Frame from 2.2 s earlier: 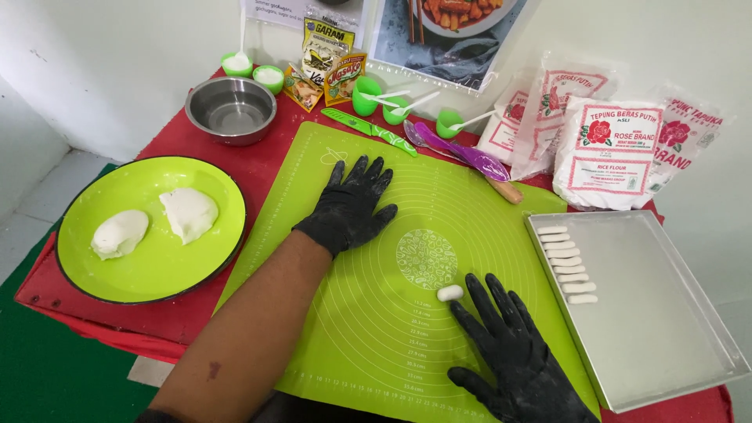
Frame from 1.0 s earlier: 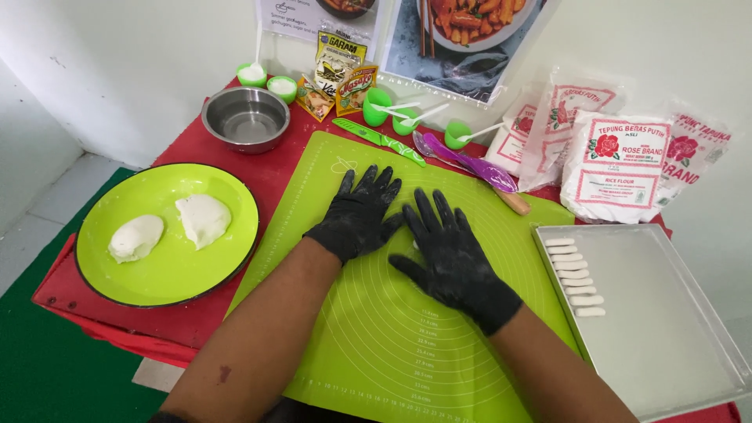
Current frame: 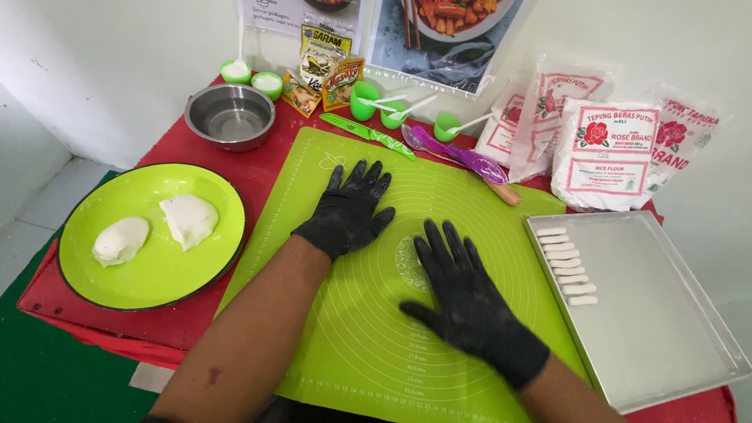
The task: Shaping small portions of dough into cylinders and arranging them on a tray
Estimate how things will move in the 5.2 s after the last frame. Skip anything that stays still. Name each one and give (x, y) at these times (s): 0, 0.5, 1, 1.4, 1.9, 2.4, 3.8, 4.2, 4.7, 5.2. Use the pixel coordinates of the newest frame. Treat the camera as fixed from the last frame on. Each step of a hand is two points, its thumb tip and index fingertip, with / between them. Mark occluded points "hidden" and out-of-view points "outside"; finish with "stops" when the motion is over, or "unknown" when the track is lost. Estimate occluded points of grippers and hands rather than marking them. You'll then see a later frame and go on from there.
small white dough cylinder: (424, 258) (411, 237) (443, 281) (439, 274) (440, 280) (440, 285) (440, 282) (454, 295) (432, 275) (411, 256)
right hand: (402, 309)/(417, 241) (387, 258)/(396, 199) (453, 357)/(449, 291) (436, 338)/(438, 269) (374, 251)/(392, 198) (433, 362)/(436, 287) (425, 344)/(432, 270) (449, 373)/(449, 299) (376, 270)/(391, 212) (399, 294)/(406, 235)

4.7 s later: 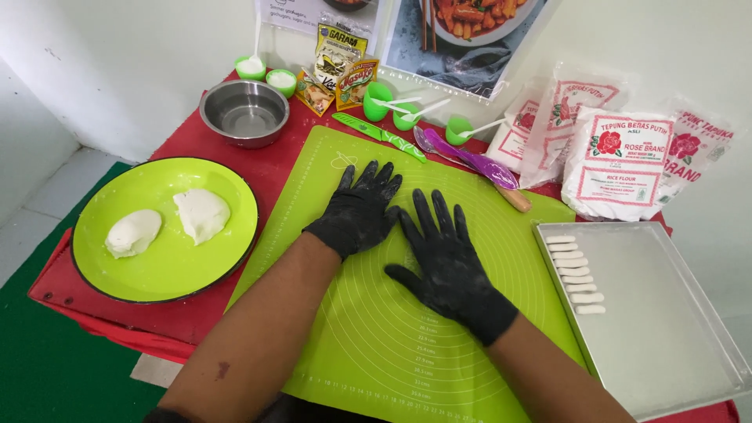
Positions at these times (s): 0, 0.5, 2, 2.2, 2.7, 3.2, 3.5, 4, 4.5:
small white dough cylinder: (443, 279) (422, 259) (433, 269) (449, 289) (444, 283) (426, 248) (441, 274) (460, 298) (426, 253)
right hand: (386, 271)/(402, 213) (409, 297)/(418, 237) (419, 306)/(426, 242) (443, 363)/(445, 293) (435, 338)/(453, 268) (399, 252)/(409, 198) (431, 315)/(437, 247) (464, 384)/(471, 305) (399, 263)/(414, 207)

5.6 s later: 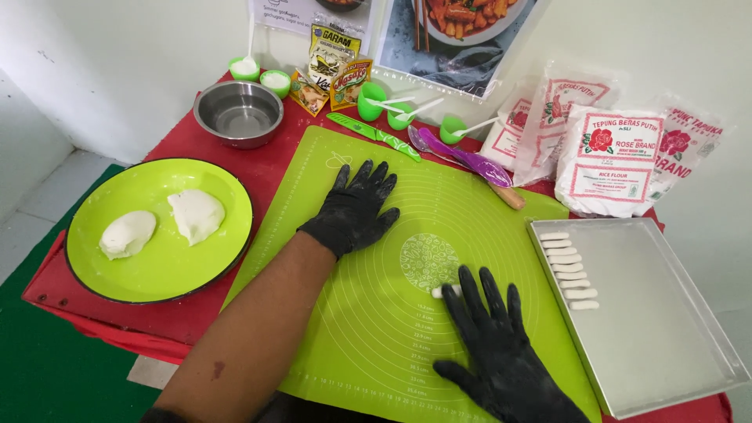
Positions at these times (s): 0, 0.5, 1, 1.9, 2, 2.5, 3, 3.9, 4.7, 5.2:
small white dough cylinder: (447, 290) (440, 282) (434, 274) hidden hidden hidden (450, 286) (437, 271) (445, 282) (419, 254)
right hand: (435, 361)/(446, 288) (389, 247)/(408, 196) (420, 323)/(433, 255) (397, 267)/(412, 211) (391, 252)/(407, 202) (415, 330)/(427, 260) (444, 344)/(452, 278) (428, 297)/(433, 240) (438, 321)/(452, 256) (405, 233)/(410, 193)

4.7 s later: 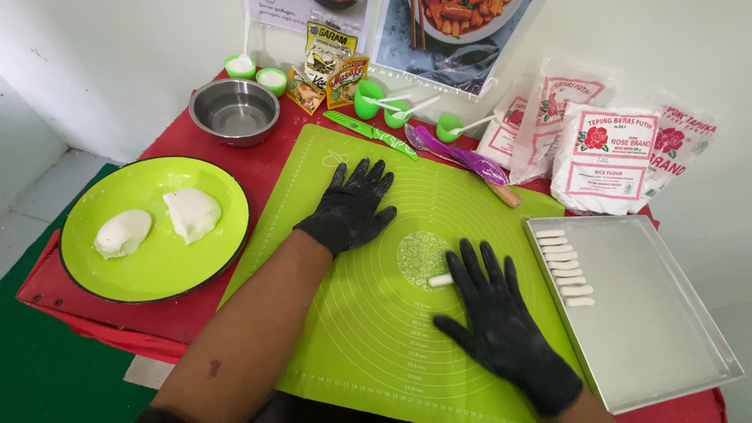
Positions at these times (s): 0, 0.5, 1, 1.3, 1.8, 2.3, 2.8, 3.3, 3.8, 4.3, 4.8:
small white dough cylinder: (442, 280) (416, 252) (448, 291) (456, 302) (424, 256) (418, 250) (451, 293) (416, 252) (411, 235) (443, 286) (420, 250)
right hand: (436, 319)/(449, 254) (402, 231)/(407, 192) (447, 351)/(460, 279) (459, 374)/(467, 299) (399, 263)/(414, 209) (399, 263)/(410, 210) (449, 375)/(456, 300) (390, 272)/(408, 212) (388, 248)/(405, 199) (453, 363)/(461, 293) (401, 278)/(416, 221)

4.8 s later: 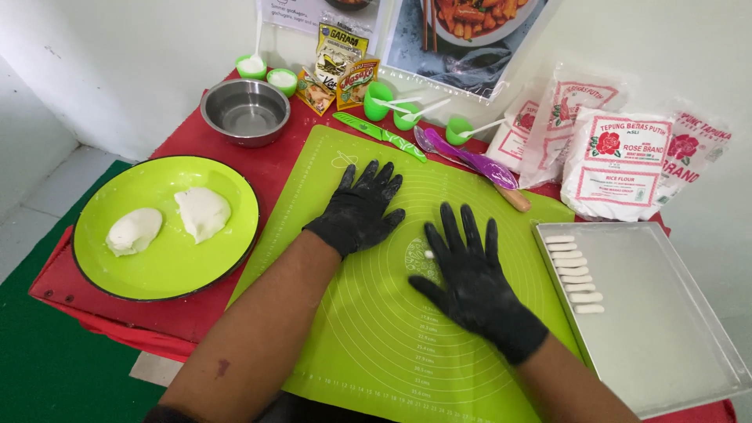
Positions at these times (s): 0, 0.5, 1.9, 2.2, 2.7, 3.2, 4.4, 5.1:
small white dough cylinder: (429, 254) (426, 239) (422, 239) (434, 250) (450, 284) (432, 247) (448, 285) (438, 238)
right hand: (409, 281)/(425, 225) (405, 255)/(421, 203) (415, 222)/(416, 185) (426, 283)/(436, 224) (457, 364)/(468, 292) (417, 270)/(432, 209) (453, 349)/(465, 279) (415, 241)/(426, 197)

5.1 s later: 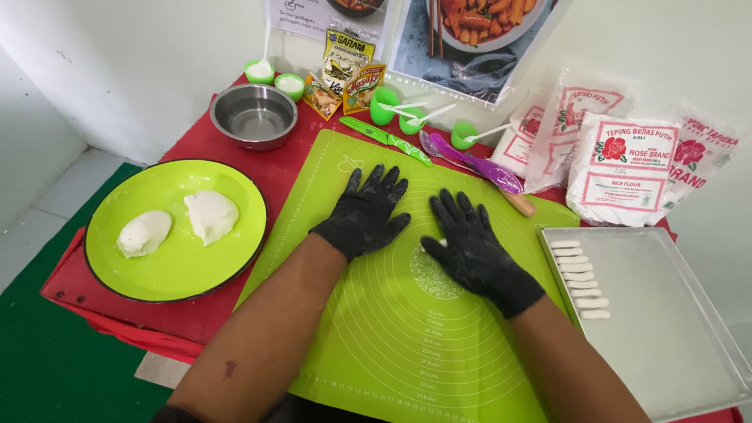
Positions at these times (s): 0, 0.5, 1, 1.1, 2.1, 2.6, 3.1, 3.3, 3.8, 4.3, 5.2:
small white dough cylinder: (443, 242) (461, 295) (450, 276) (447, 268) (455, 288) (430, 256) (427, 259) (444, 286) (449, 292) (424, 260) (423, 251)
right hand: (420, 245)/(432, 201) (471, 363)/(482, 293) (449, 307)/(461, 247) (440, 292)/(453, 235) (467, 354)/(477, 285) (415, 281)/(433, 223) (412, 288)/(423, 226) (433, 351)/(442, 279) (444, 356)/(456, 287) (401, 287)/(417, 227) (403, 258)/(418, 205)

